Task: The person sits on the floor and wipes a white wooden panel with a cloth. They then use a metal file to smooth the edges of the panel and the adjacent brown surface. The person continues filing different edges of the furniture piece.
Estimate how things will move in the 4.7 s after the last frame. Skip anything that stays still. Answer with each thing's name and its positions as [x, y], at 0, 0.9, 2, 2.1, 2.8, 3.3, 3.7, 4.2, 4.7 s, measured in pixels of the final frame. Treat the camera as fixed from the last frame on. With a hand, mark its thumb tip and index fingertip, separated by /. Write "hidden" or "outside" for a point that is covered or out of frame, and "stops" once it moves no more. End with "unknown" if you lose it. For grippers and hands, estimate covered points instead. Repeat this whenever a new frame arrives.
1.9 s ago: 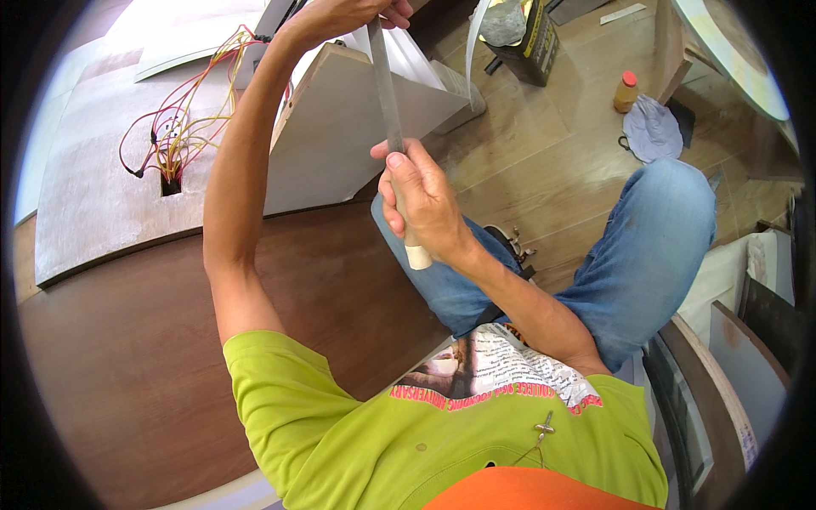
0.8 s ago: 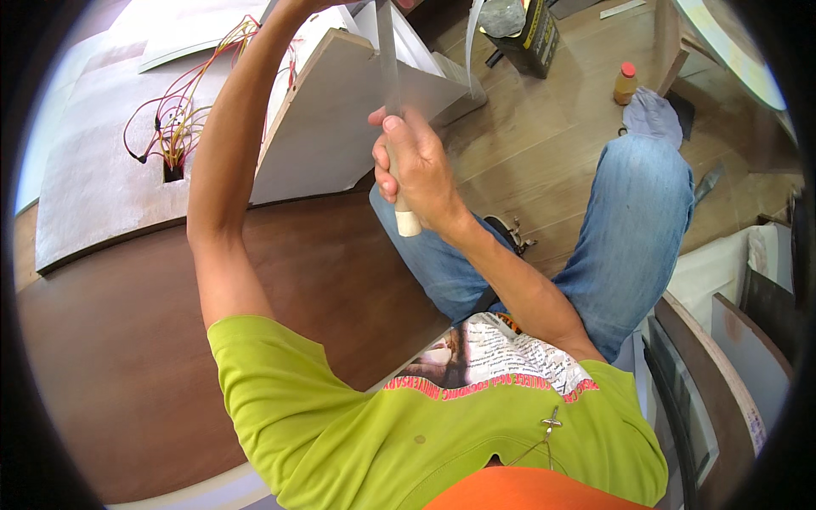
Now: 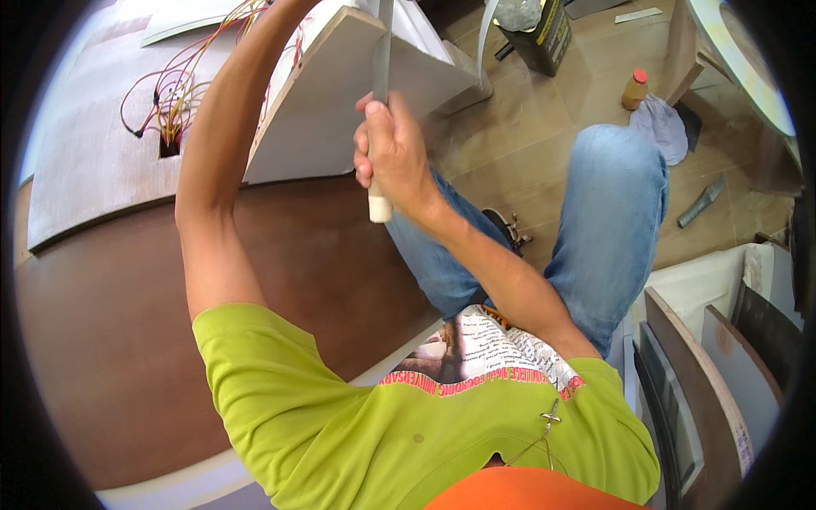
metal file with wooden handle: [380, 96] [415, 84] [405, 95] [406, 89] [436, 86] [433, 85] [434, 81] [437, 73] [464, 64]
right hand: [373, 101]/[361, 114] [404, 112]/[396, 111] [386, 111]/[381, 118] [390, 107]/[384, 114] [423, 107]/[413, 114] [421, 109]/[420, 109] [425, 108]/[430, 102] [437, 105]/[440, 99] [436, 98]/[442, 90]

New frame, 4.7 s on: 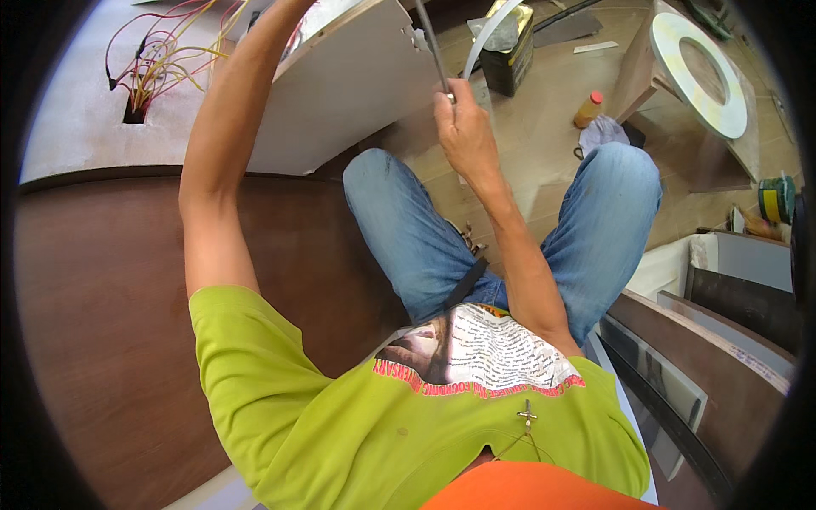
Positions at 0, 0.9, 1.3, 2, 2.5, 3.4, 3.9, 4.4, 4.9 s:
metal file with wooden handle: [442, 76] [423, 111] [430, 105] [432, 107] [419, 105] [432, 94] [432, 100] [430, 94] [435, 93]
left hand: outside outside outside outside [434, 92]/[423, 95] [436, 99]/[454, 105] [442, 105]/[459, 111] stops
right hand: [413, 106]/[416, 100] [424, 143]/[429, 135] [427, 123]/[433, 117] [429, 123]/[438, 117] [427, 130]/[435, 126] [434, 120]/[437, 107] [438, 128]/[439, 115] stops

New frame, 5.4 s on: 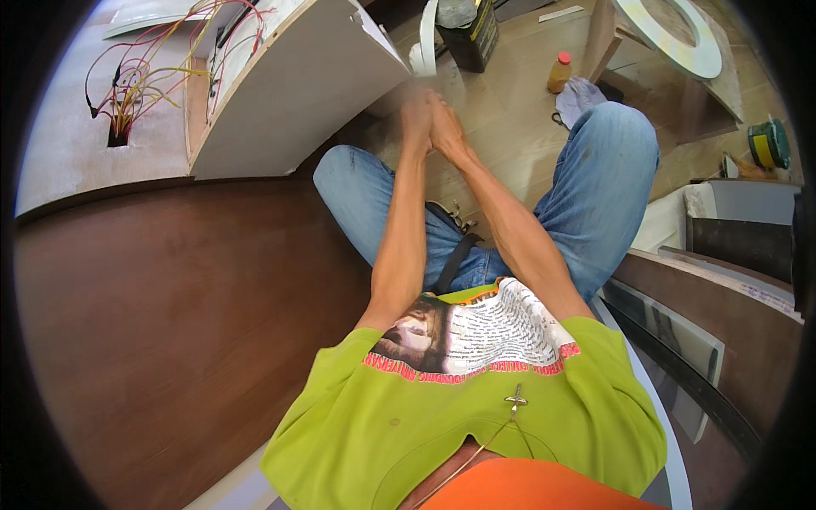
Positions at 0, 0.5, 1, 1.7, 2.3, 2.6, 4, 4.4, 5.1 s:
metal file with wooden handle: [416, 84] [426, 77] [398, 85] [380, 95] [383, 96] [379, 102] [379, 92] [369, 89] [345, 61]
left hand: [420, 97]/[439, 104] [431, 95]/[440, 96] [386, 119]/[380, 105] [382, 145]/[367, 132] [414, 147]/[406, 115] [400, 161]/[389, 132] [376, 116]/[384, 104] [360, 88]/[367, 78] [324, 53]/[327, 40]
right hand: [421, 111]/[422, 107] [423, 112]/[423, 102] [400, 99]/[392, 105] [371, 8]/[364, 23] [350, 19]/[340, 30] [350, 18]/[341, 27] [353, 27]/[341, 35] [346, 30]/[338, 39] [342, 15]/[338, 27]

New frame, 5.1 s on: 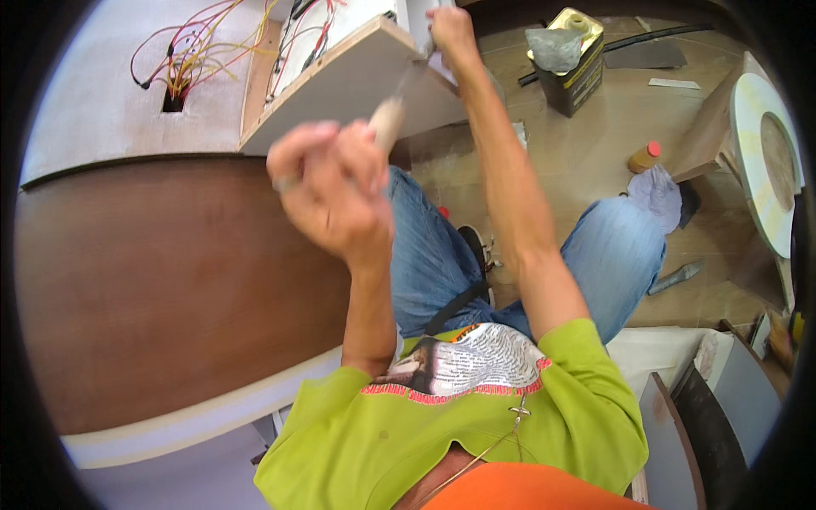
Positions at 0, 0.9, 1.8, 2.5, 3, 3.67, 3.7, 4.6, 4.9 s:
metal file with wooden handle: [402, 92] [423, 127] [428, 207] [456, 213] [494, 168] [472, 206] [460, 204] [448, 161] [441, 159]
left hand: [331, 145]/[333, 134] [309, 199]/[319, 191] [393, 168]/[402, 168] [410, 164]/[422, 164] [445, 193]/[454, 192] [264, 41]/[254, 23] [270, 29]/[265, 13] [341, 5]/outside [342, 4]/outside
right hand: [429, 17]/[422, 27] [450, 24]/[449, 20] [429, 67]/[440, 64] [428, 105]/[438, 58] [504, 142]/[513, 150] [468, 162]/[487, 124] [460, 159]/[479, 121] [429, 101]/[441, 71] [420, 102]/[434, 67]

